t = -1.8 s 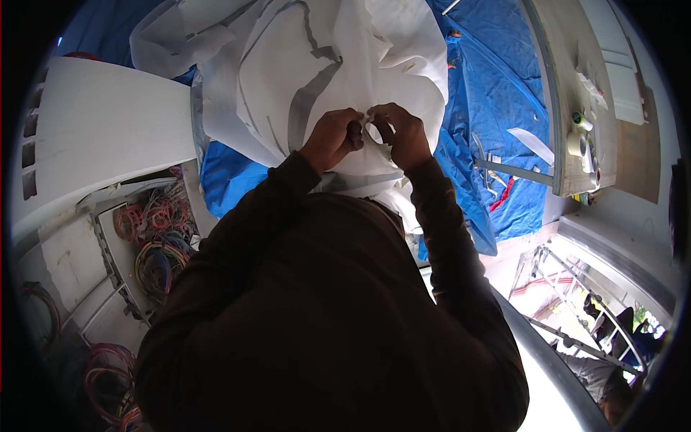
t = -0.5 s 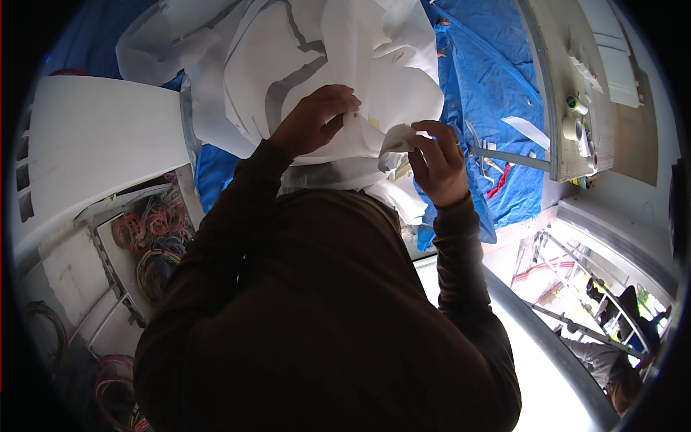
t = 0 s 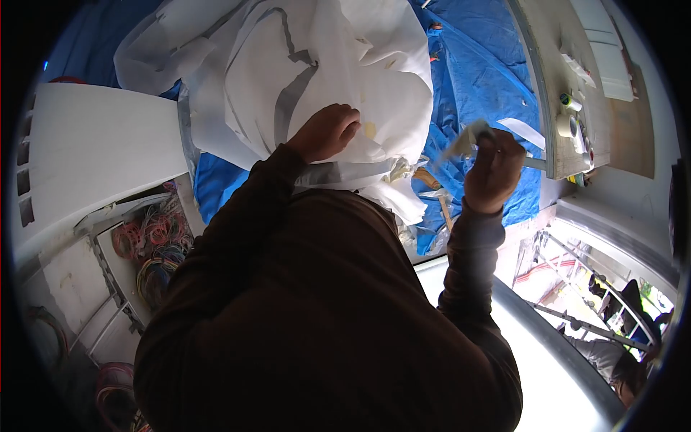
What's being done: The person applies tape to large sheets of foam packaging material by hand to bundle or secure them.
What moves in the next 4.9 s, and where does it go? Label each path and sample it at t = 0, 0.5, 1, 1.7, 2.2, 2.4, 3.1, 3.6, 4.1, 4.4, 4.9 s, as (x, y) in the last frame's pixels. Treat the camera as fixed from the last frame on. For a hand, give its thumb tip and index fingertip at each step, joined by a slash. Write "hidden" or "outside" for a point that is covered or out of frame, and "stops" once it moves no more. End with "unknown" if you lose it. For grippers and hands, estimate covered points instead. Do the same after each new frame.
large white foam sheet: (329, 92) (320, 89) (305, 80) (310, 82) (382, 121) (378, 124) (349, 97) (362, 113) (365, 114) (364, 130) (360, 119)
left hand: (355, 129)/(356, 124) (337, 150)/(317, 100) (367, 159)/(384, 138) (308, 48)/(268, 43) (324, 60)/(316, 67) (362, 78)/(350, 84) (391, 181)/(385, 176) (296, 56)/(282, 57) (328, 142)/(326, 140) (347, 201)/(346, 189) (325, 209)/(321, 199)
right hand: (476, 136)/(483, 133) (503, 190)/(523, 191) (378, 101)/(397, 90) (488, 129)/(487, 116) (558, 250)/(563, 243) (540, 255)/(546, 250) (358, 103)/(369, 91) (401, 223)/(393, 205) (442, 184)/(447, 168) (390, 86)/(407, 92) (385, 55)/(387, 63)

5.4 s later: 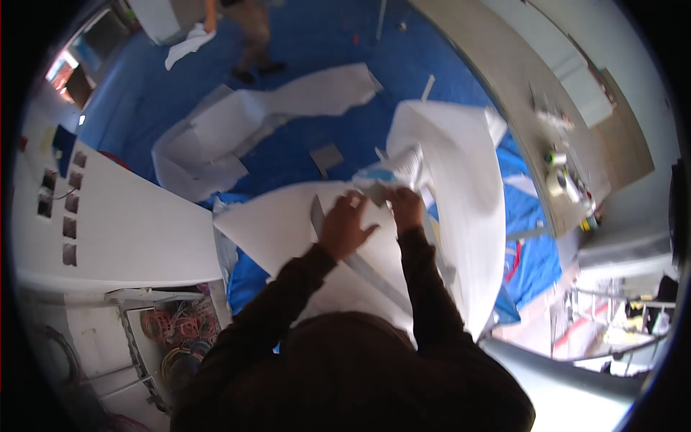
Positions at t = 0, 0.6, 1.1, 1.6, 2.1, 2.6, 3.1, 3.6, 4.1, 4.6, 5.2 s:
large white foam sheet: (389, 238) (418, 226) (417, 227) (420, 240) (418, 253) (456, 257) (470, 269) (469, 278) (471, 276) (471, 281) (442, 252)
left hand: (375, 226)/(365, 204) (383, 219)/(375, 221) (375, 219)/(367, 223) (382, 230)/(376, 231) (379, 212)/(377, 208) (389, 232)/(387, 231) (408, 229)/(425, 212) (432, 226)/(432, 226) (432, 238)/(438, 238) (435, 238)/(434, 235) (439, 219)/(436, 215)
right hand: (389, 190)/(390, 196) (374, 239)/(383, 227) (380, 239)/(384, 241) (373, 248)/(380, 244) (383, 248)/(389, 246) (415, 203)/(428, 204) (429, 222)/(433, 219) (432, 240)/(438, 238) (427, 244)/(429, 240) (435, 248)/(433, 246) (442, 251)/(447, 246)

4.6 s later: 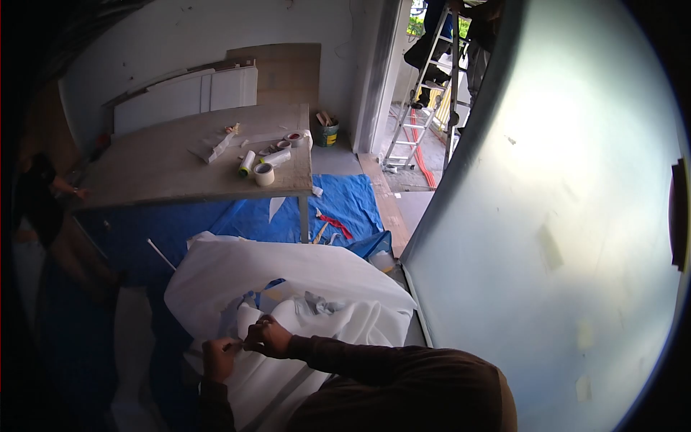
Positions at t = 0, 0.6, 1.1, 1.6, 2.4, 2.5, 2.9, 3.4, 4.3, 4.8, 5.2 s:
large white foam sheet: (292, 319) (253, 342) (286, 316) (277, 322) (276, 328) (265, 322) (250, 325) (246, 328) (213, 330) (214, 345) (216, 340)
left hand: (239, 345)/(238, 344) (222, 338)/(221, 337) (241, 342)/(238, 343) (221, 412)/(200, 402) (188, 383)/(176, 375) (184, 359)/(173, 351) (177, 344)/(153, 332) (235, 404)/(192, 393) (202, 361)/(200, 356) (198, 341)/(198, 356) (193, 337)/(194, 352)
right hand: (249, 347)/(248, 347) (254, 342)/(251, 335) (244, 345)/(239, 329) (299, 313)/(299, 306) (306, 248)/(313, 224) (273, 290)/(269, 251) (224, 262)/(225, 250) (182, 194)/(190, 183) (208, 356)/(198, 353) (223, 371)/(214, 373) (226, 377)/(217, 378)

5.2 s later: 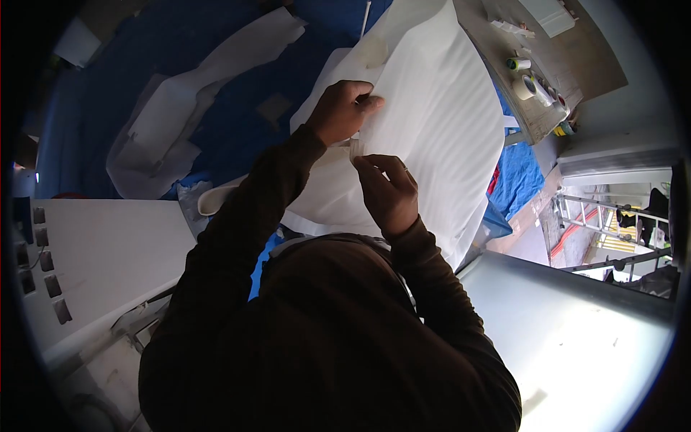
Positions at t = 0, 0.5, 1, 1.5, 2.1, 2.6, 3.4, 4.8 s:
large white foam sheet: (405, 135) (364, 124) (319, 135) (322, 164) (359, 151) (359, 145) (347, 160) (350, 176)
long strip of masking tape: hidden (330, 141) (292, 144) (300, 147) (337, 89) (361, 103) (326, 135) (321, 148)
left hand: (382, 103)/(359, 110) (357, 159)/(334, 140) (293, 156)/(296, 158) (293, 174)/(270, 149) (300, 127)/(291, 111) (346, 180)/(344, 170) (335, 197)/(332, 192) (348, 167)/(342, 167)
right hand: (364, 169)/(358, 160) (336, 142)/(331, 134) (306, 157)/(291, 135) (339, 153)/(332, 142) (369, 100)/(364, 84) (348, 165)/(345, 155) (335, 186)/(339, 183) (323, 145)/(327, 147)

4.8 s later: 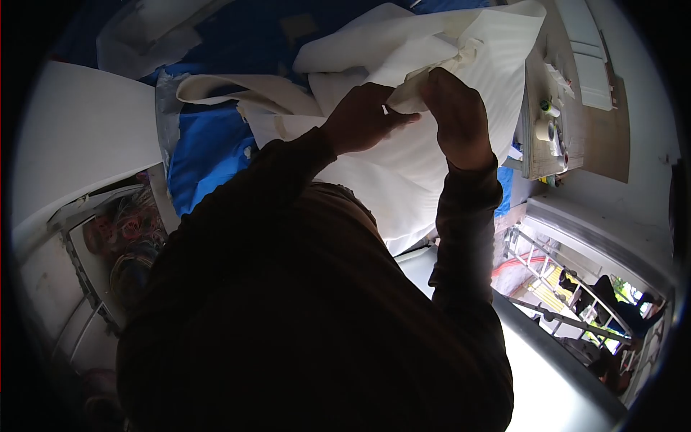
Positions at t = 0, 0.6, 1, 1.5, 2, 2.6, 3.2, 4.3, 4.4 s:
large white foam sheet: (410, 130) (409, 130) (411, 133) (420, 121) (423, 128) (390, 95) (389, 92) (429, 108) (430, 100)
long strip of masking tape: (416, 89) (414, 71) (424, 62) (502, 58) (513, 84) (605, 218) hidden hidden hidden
left hand: (418, 122)/(401, 116) (426, 113)/(411, 104) (435, 112)/(420, 99) (430, 125)/(415, 110) (458, 102)/(451, 96) (445, 107)/(448, 99) (340, 89)/(345, 78) (347, 121)/(343, 119) (348, 122)/(344, 120)
right hand: (424, 88)/(422, 91) (443, 43)/(427, 52) (449, 30)/(427, 36) (573, 45)/(555, 33) (590, 68)/(580, 68) (592, 217)/(603, 219) (402, 139)/(404, 136) (470, 160)/(475, 152) (464, 155)/(470, 140)

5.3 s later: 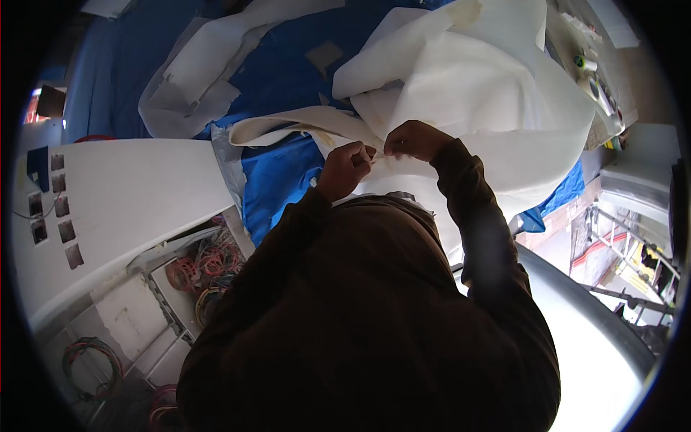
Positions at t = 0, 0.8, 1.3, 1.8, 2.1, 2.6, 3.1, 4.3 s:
large white foam sheet: (464, 119) (469, 115) (392, 127) (339, 165) (336, 177) (343, 154) (370, 101) (193, 151)
left hand: (369, 166)/(364, 166) (384, 159)/(393, 163) (389, 180)/(389, 175) (372, 180)/(368, 179) (368, 183)/(364, 183) (367, 184)/(362, 185) (343, 185)/(345, 188) (209, 132)/(217, 133)
right hand: (392, 151)/(391, 155) (394, 163)/(397, 162) (372, 174)/(379, 173) (343, 188)/(351, 185) (335, 201)/(346, 193) (337, 193)/(346, 186) (338, 180)/(347, 174) (192, 140)/(199, 131)

